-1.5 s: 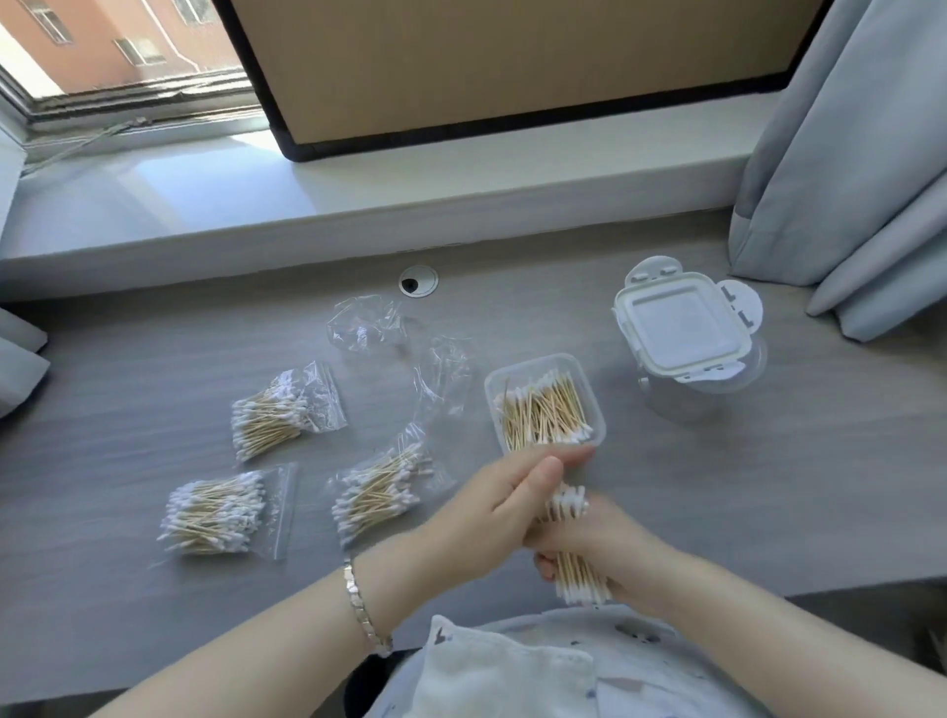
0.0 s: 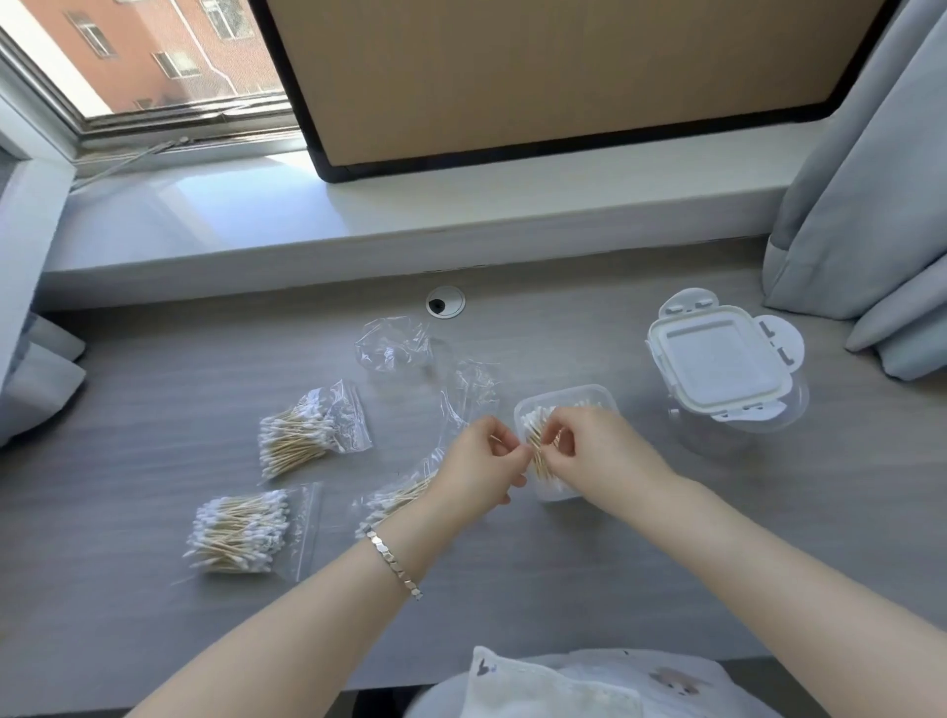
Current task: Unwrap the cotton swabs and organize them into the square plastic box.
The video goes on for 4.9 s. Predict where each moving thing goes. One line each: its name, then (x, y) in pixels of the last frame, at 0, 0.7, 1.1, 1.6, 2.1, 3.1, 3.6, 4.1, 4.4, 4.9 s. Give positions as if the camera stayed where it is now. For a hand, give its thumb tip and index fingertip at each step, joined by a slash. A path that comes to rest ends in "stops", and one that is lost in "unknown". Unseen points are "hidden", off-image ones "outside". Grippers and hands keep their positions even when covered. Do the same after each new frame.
second bunch of cotton swabs: hidden hidden hidden (539, 455) (591, 420) (609, 405) (615, 398) (668, 380) (600, 402) (583, 365)
clear zip bag of cotton swabs: (397, 500) (420, 502) (456, 475) (512, 472) (538, 462) (506, 478) (426, 468) (394, 483) stops
left hand: (530, 441)/(517, 445) (431, 529)/(390, 455) (457, 509)/(458, 479) (517, 508)/(520, 487) (532, 485)/(522, 499) (495, 504)/(499, 490) (462, 453)/(451, 410) (532, 418)/(541, 458) (585, 420)/(559, 465) (520, 370)/(580, 369)
right hand: (541, 439)/(541, 438) (581, 453)/(576, 456) (509, 473)/(491, 462) (491, 470)/(527, 475) (542, 414)/(563, 412) (625, 318)/(618, 336) (616, 321)/(608, 340) (655, 309)/(660, 347) (546, 362)/(574, 404) (512, 330)/(550, 343)

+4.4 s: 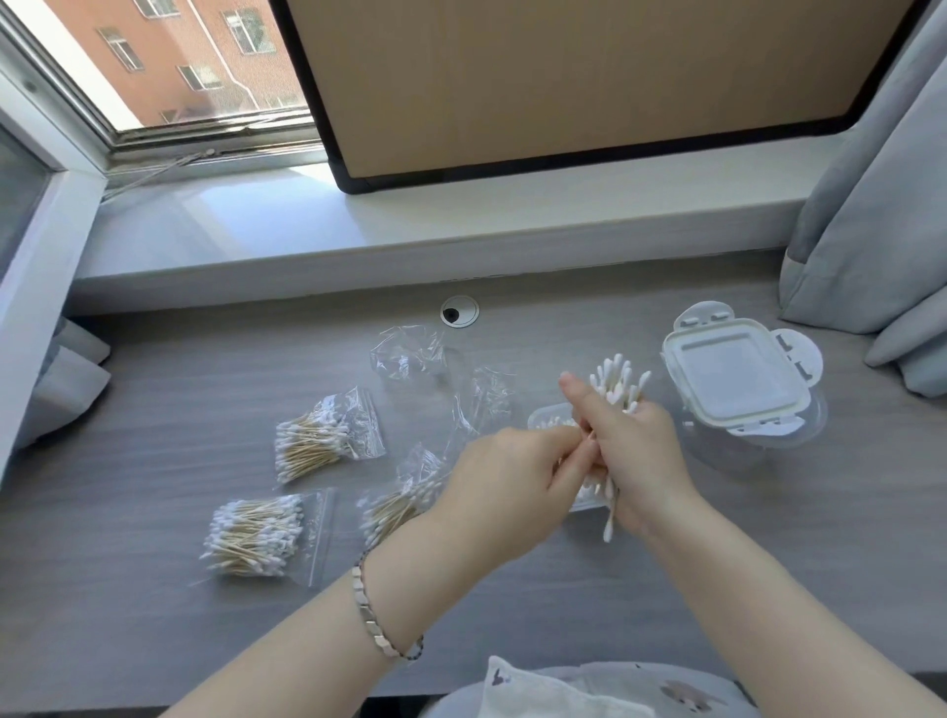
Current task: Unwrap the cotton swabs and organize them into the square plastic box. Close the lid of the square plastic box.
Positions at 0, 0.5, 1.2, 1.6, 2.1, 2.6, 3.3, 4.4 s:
second bunch of cotton swabs: (614, 415) (600, 378) (615, 440) (615, 508) (581, 447) (621, 453) (621, 453) hidden
white square clip lid: (737, 373) (737, 373) (737, 373) (737, 373) (737, 373) (737, 373) (738, 369) (595, 452)
left hand: (599, 432)/(573, 476) (534, 381)/(594, 381) (634, 531)/(590, 349) (613, 553)/(620, 409) (588, 481)/(561, 406) (611, 497)/(603, 455) (569, 444)/(587, 460) (545, 454)/(543, 437)
right hand: (561, 373)/(588, 416) (529, 342)/(567, 356) (565, 399)/(593, 423) (555, 470)/(565, 487) (582, 434)/(608, 413) (671, 442)/(662, 437) (729, 472)/(718, 427) (619, 414)/(621, 407)

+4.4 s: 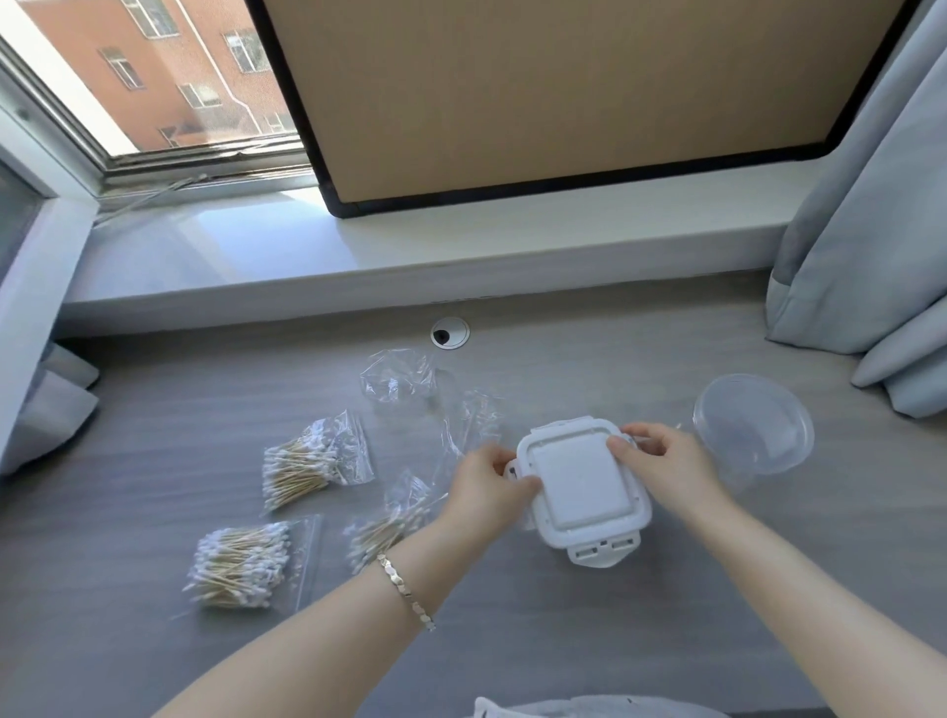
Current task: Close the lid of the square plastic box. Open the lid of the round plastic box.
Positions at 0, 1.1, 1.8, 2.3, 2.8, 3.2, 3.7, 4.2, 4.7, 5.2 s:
square clear plastic box: (583, 499) (571, 490) (584, 441) (604, 402) stops
white square clip lid: (582, 481) (569, 477) (582, 425) (604, 380) stops
round clear plastic box: (743, 437) (743, 437) (743, 437) (743, 437) (628, 453) (573, 492) (551, 502) (562, 513) (553, 506) (561, 542)
round clear plastic lid: (753, 422) (753, 422) (753, 422) (753, 422) (648, 424) (590, 455) (576, 474) (584, 505) (651, 505) (650, 507)
left hand: (533, 480)/(531, 463) (530, 460)/(522, 461) (523, 435)/(518, 424) (546, 403)/(565, 398) (694, 519)/(605, 375) (606, 551)/(551, 392) (566, 559)/(524, 397) (568, 589)/(523, 414) (573, 577)/(534, 456) (504, 553)/(460, 440)
right hand: (607, 439)/(610, 431) (588, 569)/(550, 448) (587, 483)/(537, 369) (663, 436)/(686, 328) (593, 417)/(621, 351) (559, 495)/(515, 407) (550, 520)/(528, 402) (581, 558)/(533, 438) (646, 550)/(666, 475) (565, 492)/(558, 498)

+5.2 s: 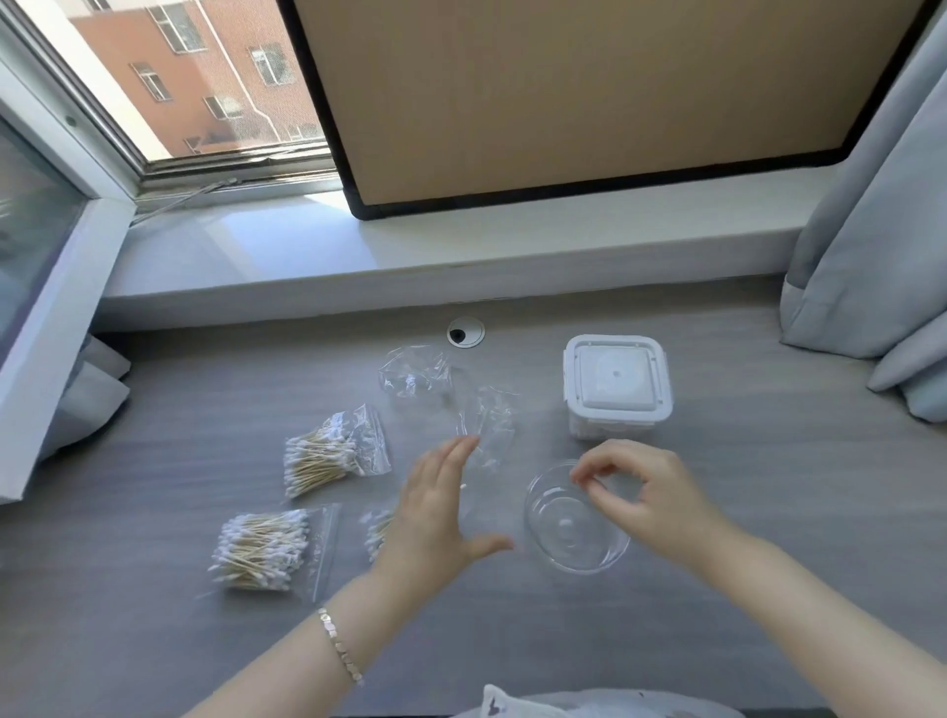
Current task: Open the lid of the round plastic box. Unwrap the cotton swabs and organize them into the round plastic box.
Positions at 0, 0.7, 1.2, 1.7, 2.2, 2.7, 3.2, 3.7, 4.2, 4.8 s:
third bunch of cotton swabs: hidden hidden hidden (567, 503) (582, 487) (568, 476) (561, 458) (567, 478) (555, 486) (563, 520)
clear zip bag of cotton swabs: (380, 533) (475, 487) (514, 503) (545, 514) (563, 491) (550, 478) (553, 457) (554, 476) (520, 466) (526, 515)
left hand: (517, 541)/(476, 431) (452, 514)/(461, 504) (512, 536)/(525, 513) (543, 526)/(539, 465) (550, 451)/(559, 465) (500, 421)/(512, 440) (550, 475)/(538, 474) (522, 505)/(532, 500) (496, 496)/(498, 483) (519, 546)/(538, 544)
right hand: (579, 482)/(572, 486) (529, 464)/(518, 458) (520, 543)/(521, 492) (522, 526)/(535, 510) (543, 446)/(551, 480) (588, 434)/(578, 466) (589, 429)/(570, 472) (571, 436)/(567, 481) (556, 460)/(551, 492) (526, 539)/(537, 553)

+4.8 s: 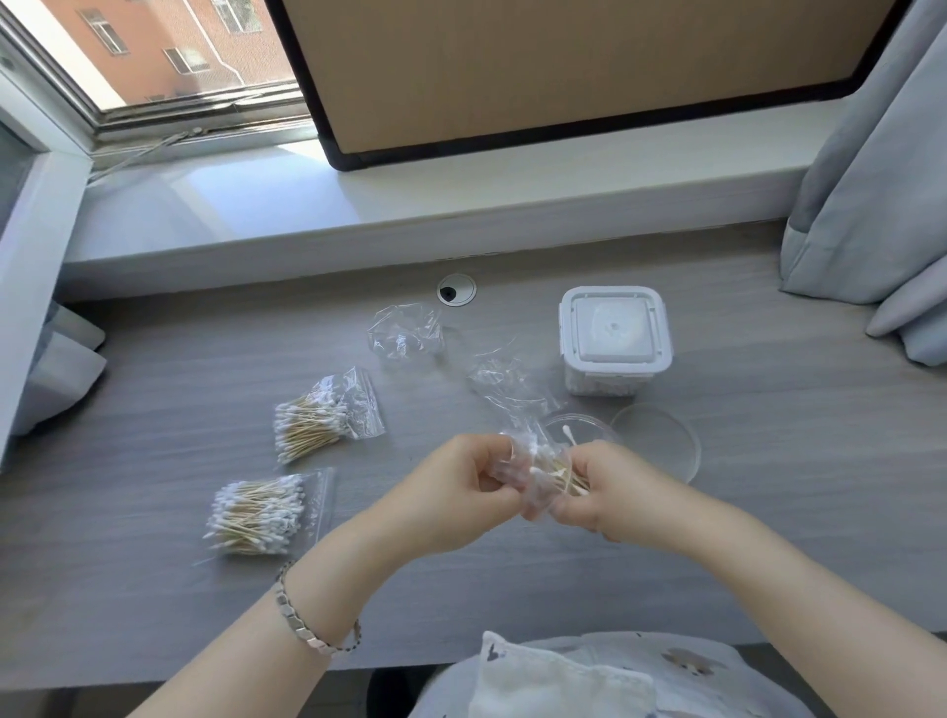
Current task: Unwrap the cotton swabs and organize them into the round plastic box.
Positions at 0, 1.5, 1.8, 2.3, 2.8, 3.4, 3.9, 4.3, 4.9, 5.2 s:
third bunch of cotton swabs: (562, 474) (596, 428) (591, 430) (586, 429) (596, 403) (618, 352) (604, 370) (572, 420) (635, 398) (600, 392)
clear zip bag of cotton swabs: (527, 468) (426, 474) (422, 460) (437, 419) (427, 422) stops
left hand: (519, 500)/(538, 498) (393, 474)/(424, 461) (413, 476)/(440, 475) (428, 374)/(436, 371) (573, 392)/(572, 399) (530, 369)/(590, 363) (554, 348)/(616, 356) (566, 336)/(581, 319) (579, 368)/(593, 359) (577, 379)/(614, 375)
right hand: (525, 494)/(536, 508) (573, 447)/(605, 465) (567, 448)/(601, 468) (564, 448)/(544, 381) (541, 420)/(561, 432) (538, 346)/(558, 388) (537, 345)/(576, 376) (520, 421)/(555, 440) (571, 379)/(574, 395) (525, 392)/(564, 386)

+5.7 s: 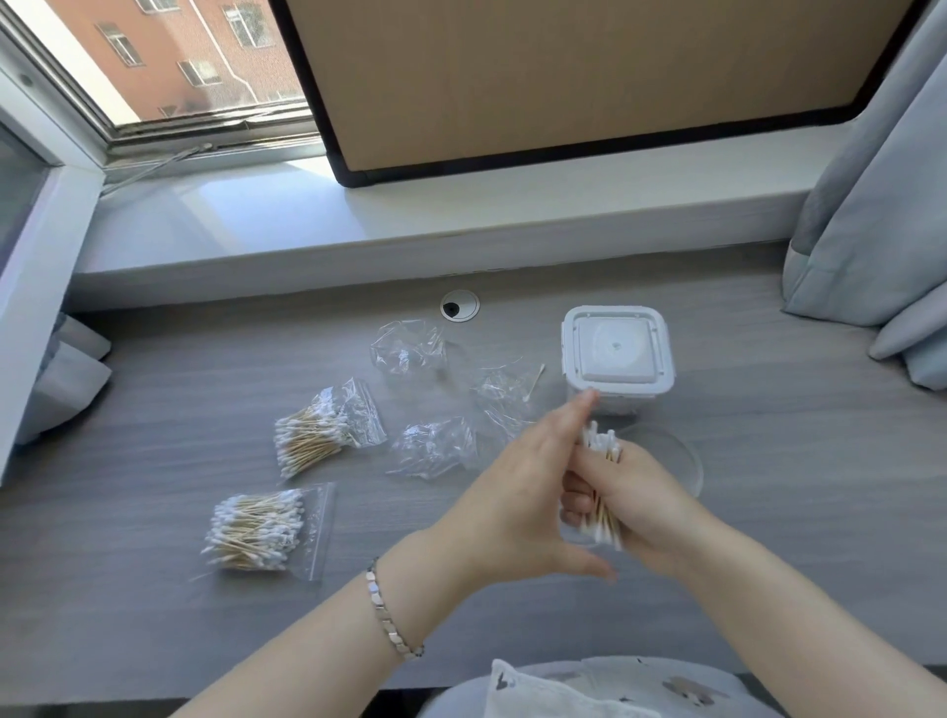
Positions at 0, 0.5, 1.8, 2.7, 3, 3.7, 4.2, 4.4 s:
third bunch of cotton swabs: (599, 489) (599, 513) (558, 510) stops
clear zip bag of cotton swabs: (265, 530) (265, 530) (265, 530) (265, 530) (265, 530) (303, 483) (494, 442) (512, 427)
single cotton swab: (536, 382) (536, 382) hidden (578, 444) hidden hidden hidden hidden
left hand: (616, 569)/(610, 389) (615, 576)/(609, 406) (535, 370)/(533, 366) (521, 442)/(520, 436) (445, 470)/(452, 475) (289, 439)/(291, 459) (507, 390)/(519, 401) (522, 394)/(531, 402)
right hand: (542, 442)/(561, 461) (538, 470)/(551, 481) (580, 399)/(572, 396) (576, 461)/(582, 484) (550, 499)/(559, 504) (482, 446)/(477, 466) (499, 399)/(496, 401) (521, 393)/(515, 409)

